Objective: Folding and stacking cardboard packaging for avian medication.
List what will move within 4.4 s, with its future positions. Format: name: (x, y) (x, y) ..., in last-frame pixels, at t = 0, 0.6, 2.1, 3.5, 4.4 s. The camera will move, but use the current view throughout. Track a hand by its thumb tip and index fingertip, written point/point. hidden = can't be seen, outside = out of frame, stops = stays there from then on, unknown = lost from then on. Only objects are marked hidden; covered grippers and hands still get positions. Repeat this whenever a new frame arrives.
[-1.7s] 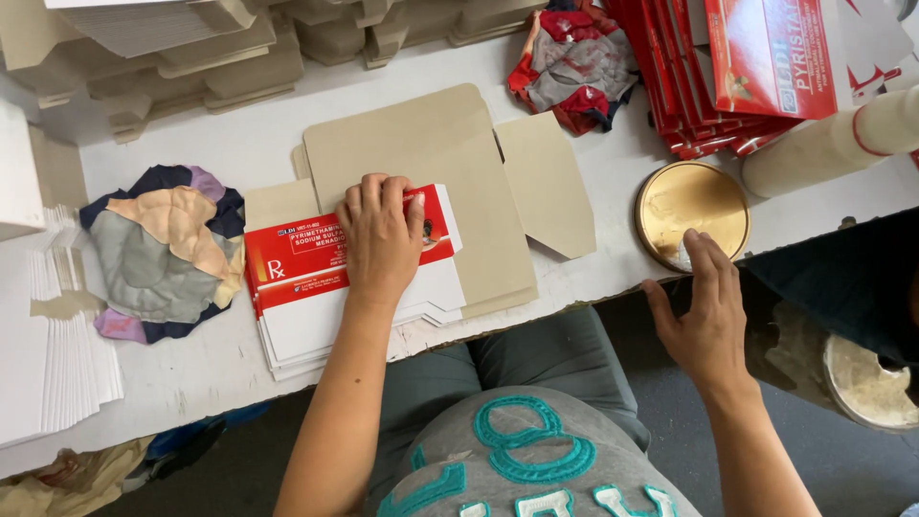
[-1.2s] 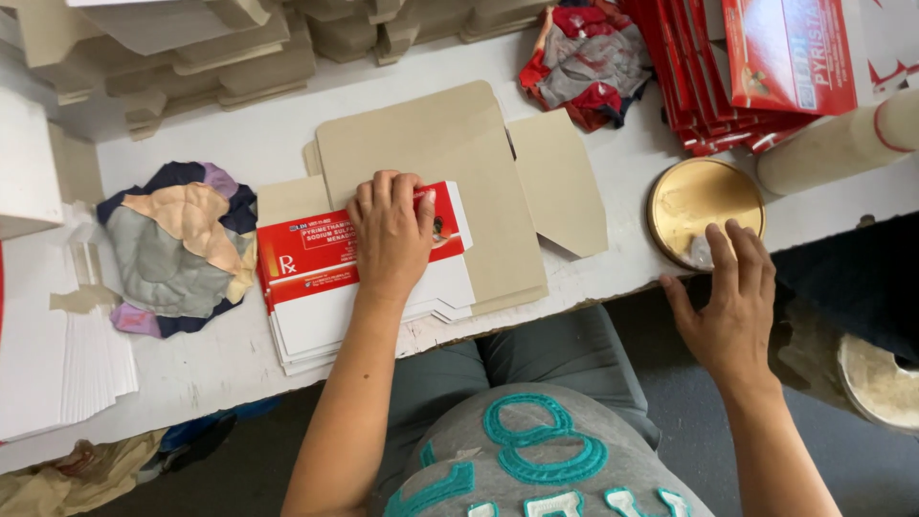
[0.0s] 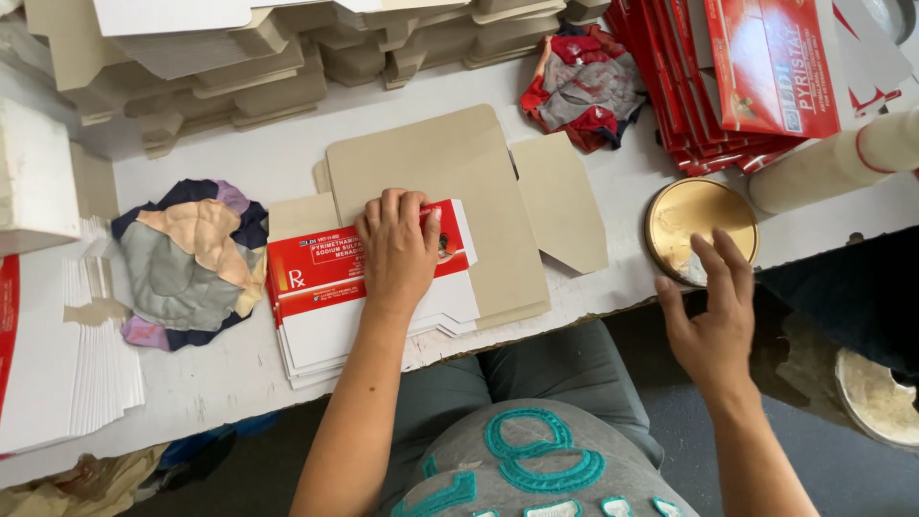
red and white medication carton: (424, 244) (408, 247) stops
left hand: (437, 212)/(423, 202) (431, 217)/(416, 207) (427, 217)/(412, 208) (426, 214)/(411, 205) (417, 212)/(412, 208)
right hand: (657, 280)/(691, 238) (464, 250)/(453, 201) (452, 281)/(445, 233) (458, 313)/(456, 265) (568, 244)/(589, 193)

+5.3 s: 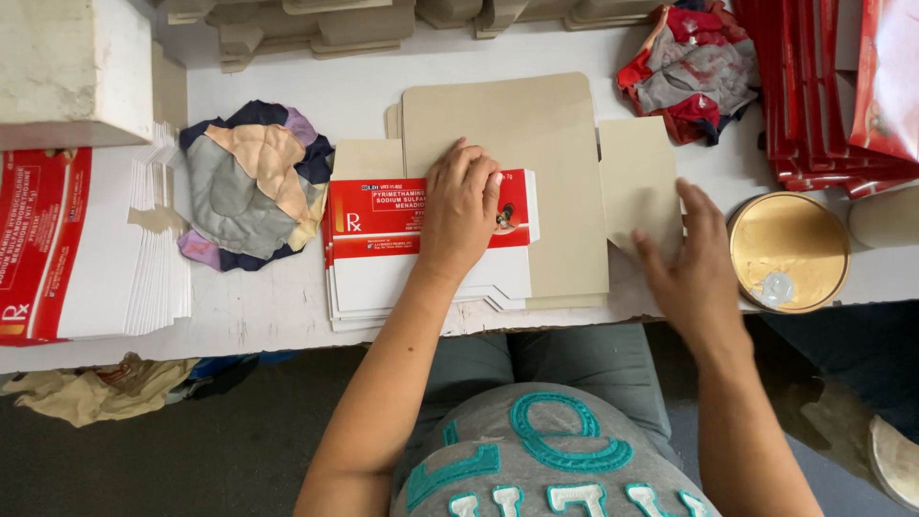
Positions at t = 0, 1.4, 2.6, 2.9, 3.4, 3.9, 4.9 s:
red and white medication carton: (481, 204) (470, 198) (473, 201) (475, 199) (461, 213) (465, 202) hidden
left hand: (498, 175)/(495, 171) (511, 186)/(503, 168) (413, 209)/(392, 170) (423, 209)/(391, 166) (530, 241)/(517, 183) (534, 235)/(520, 172) (376, 184)/(369, 156)
right hand: (635, 237)/(680, 183) (513, 248)/(545, 156) (522, 239)/(551, 160) (510, 262)/(554, 160) (530, 226)/(548, 154) unknown

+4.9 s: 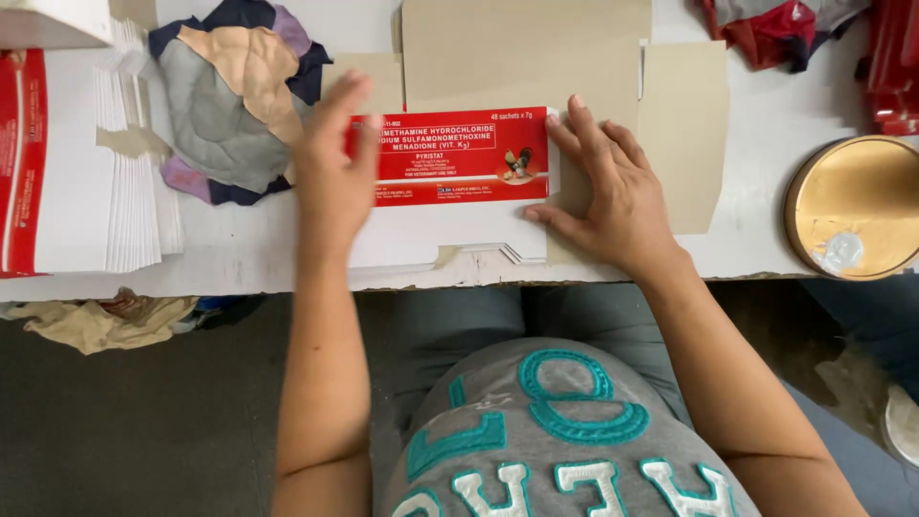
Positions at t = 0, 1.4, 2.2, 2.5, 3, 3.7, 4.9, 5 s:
red and white medication carton: (495, 144) (480, 138) (489, 152) (482, 144) (484, 137) (482, 142) (478, 141) (475, 139)
left hand: (358, 113)/(348, 74) (525, 115)/(511, 90) (534, 116)/(522, 101) (530, 117)/(518, 102) (527, 120)/(516, 101) (518, 114)/(513, 101) (500, 128)/(520, 107) (501, 126)/(519, 107)
right hand: (525, 216)/(579, 99) (787, 264)/(863, 223) (545, 183)/(559, 111) (533, 181)/(542, 111) (532, 241)/(537, 176) (650, 194)/(701, 131) (519, 211)/(570, 91) (519, 214)/(570, 92)

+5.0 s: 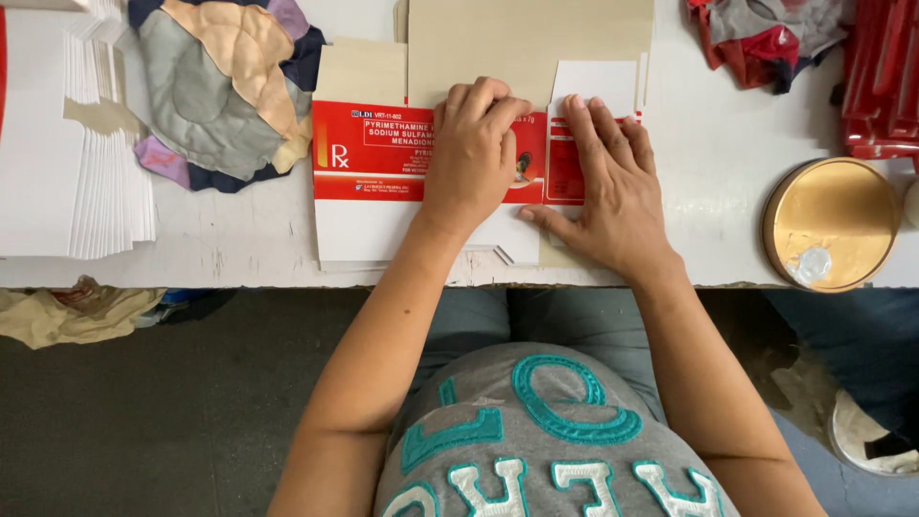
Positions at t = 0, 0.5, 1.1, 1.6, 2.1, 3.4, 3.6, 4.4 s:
red and white medication carton: (481, 141) (480, 152) (490, 156) (503, 156) (496, 143) (493, 149) (489, 151) (481, 145)
grey, peach and navy patchwork rag: (224, 92) (224, 92) (224, 92) (211, 83) (245, 106) (458, 218) (463, 251) (216, 79)
left hand: (507, 129)/(527, 112) (554, 188)/(550, 118) (564, 215)/(555, 118) (247, 66)/(221, 30) (257, 51)/(254, 33) (539, 236)/(534, 186) (514, 272)/(530, 235) (540, 177)/(544, 119)
right hand: (519, 218)/(579, 102) (566, 173)/(577, 105) (576, 174)/(589, 106) (577, 175)/(588, 105) (573, 175)/(585, 106) (568, 186)/(596, 109) (553, 192)/(587, 111) (520, 222)/(588, 101)

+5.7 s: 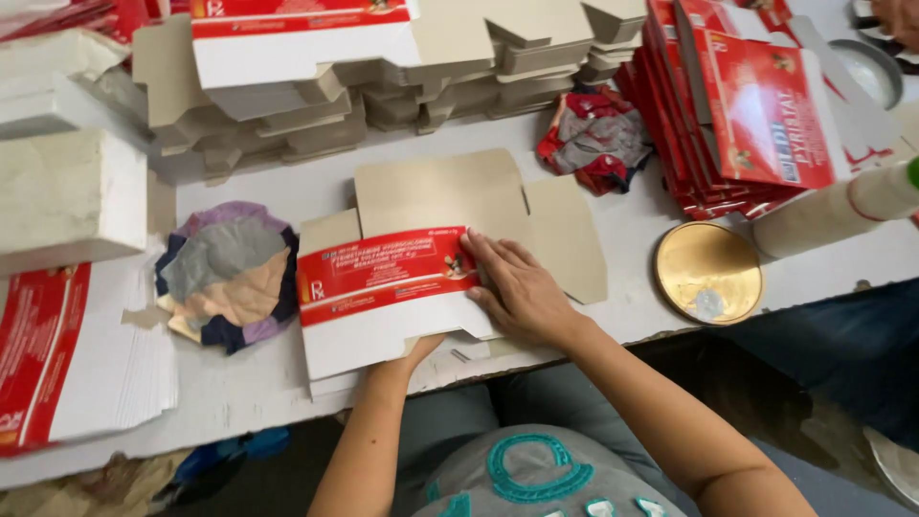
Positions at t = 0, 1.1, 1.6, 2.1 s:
left hand: (422, 208)/(416, 169) (371, 283)/(344, 239) (446, 236)/(435, 228) (447, 232)/(435, 224)
right hand: (471, 297)/(472, 233) (461, 329)/(471, 232) (584, 308)/(616, 257) (685, 320)/(706, 283)

